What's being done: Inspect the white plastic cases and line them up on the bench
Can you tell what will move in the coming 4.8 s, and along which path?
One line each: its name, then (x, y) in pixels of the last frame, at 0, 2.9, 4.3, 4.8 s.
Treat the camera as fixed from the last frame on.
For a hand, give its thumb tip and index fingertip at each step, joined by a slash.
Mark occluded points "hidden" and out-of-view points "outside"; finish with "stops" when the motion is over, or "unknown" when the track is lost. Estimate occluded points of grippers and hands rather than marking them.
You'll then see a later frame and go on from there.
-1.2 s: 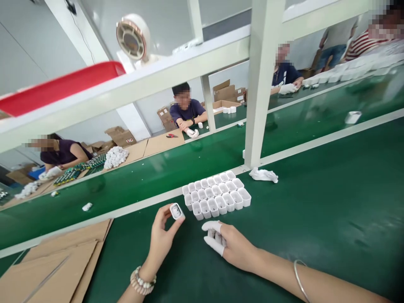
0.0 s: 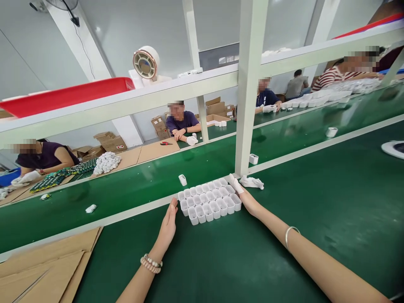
white plastic case: hidden (178, 214) (186, 230) (185, 231)
small circuit board with white cap: hidden (135, 191) (195, 227) (194, 228)
left hand: (173, 205)/(175, 196) (181, 223)/(178, 210) (188, 236)/(189, 221) (190, 239)/(190, 221)
right hand: (233, 182)/(226, 179) (129, 196)/(133, 189) (199, 236)/(193, 217) (199, 236)/(191, 217)

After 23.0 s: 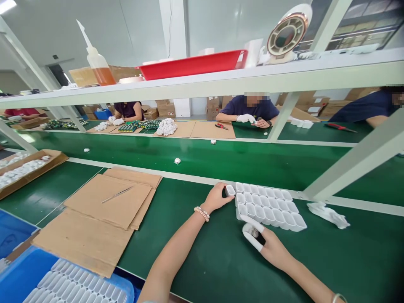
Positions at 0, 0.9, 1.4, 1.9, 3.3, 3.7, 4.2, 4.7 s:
small circuit board with white cap: (177, 160) (177, 160) (187, 163) (188, 157) (270, 200) (271, 201) (258, 195) (250, 191)
right hand: (245, 233)/(240, 226) (233, 183)/(233, 172) (192, 166)/(194, 162) (190, 158)/(192, 157) (259, 205)/(264, 186) (261, 207)/(261, 187) (247, 224)/(259, 174) (258, 224)/(259, 189)

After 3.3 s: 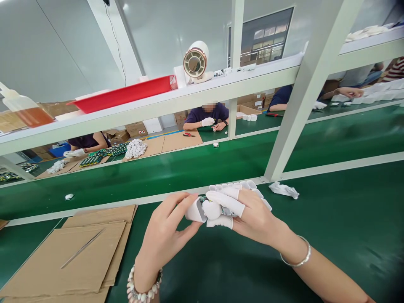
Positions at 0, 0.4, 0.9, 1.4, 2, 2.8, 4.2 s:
small circuit board with white cap: (211, 210) (212, 210) (205, 206) (197, 204) (201, 210) (199, 209) (194, 208)
left hand: (195, 215)/(199, 197) (197, 216)/(199, 197) (198, 216)/(197, 197) (190, 215)/(191, 195) (196, 216)/(196, 198) (195, 215)/(196, 196) (195, 218)/(190, 195)
right hand: (213, 213)/(208, 195) (214, 215)/(209, 196) (207, 237)/(205, 184) (212, 235)/(204, 200) (214, 240)/(203, 208) (211, 234)/(199, 205) (211, 234)/(199, 212)

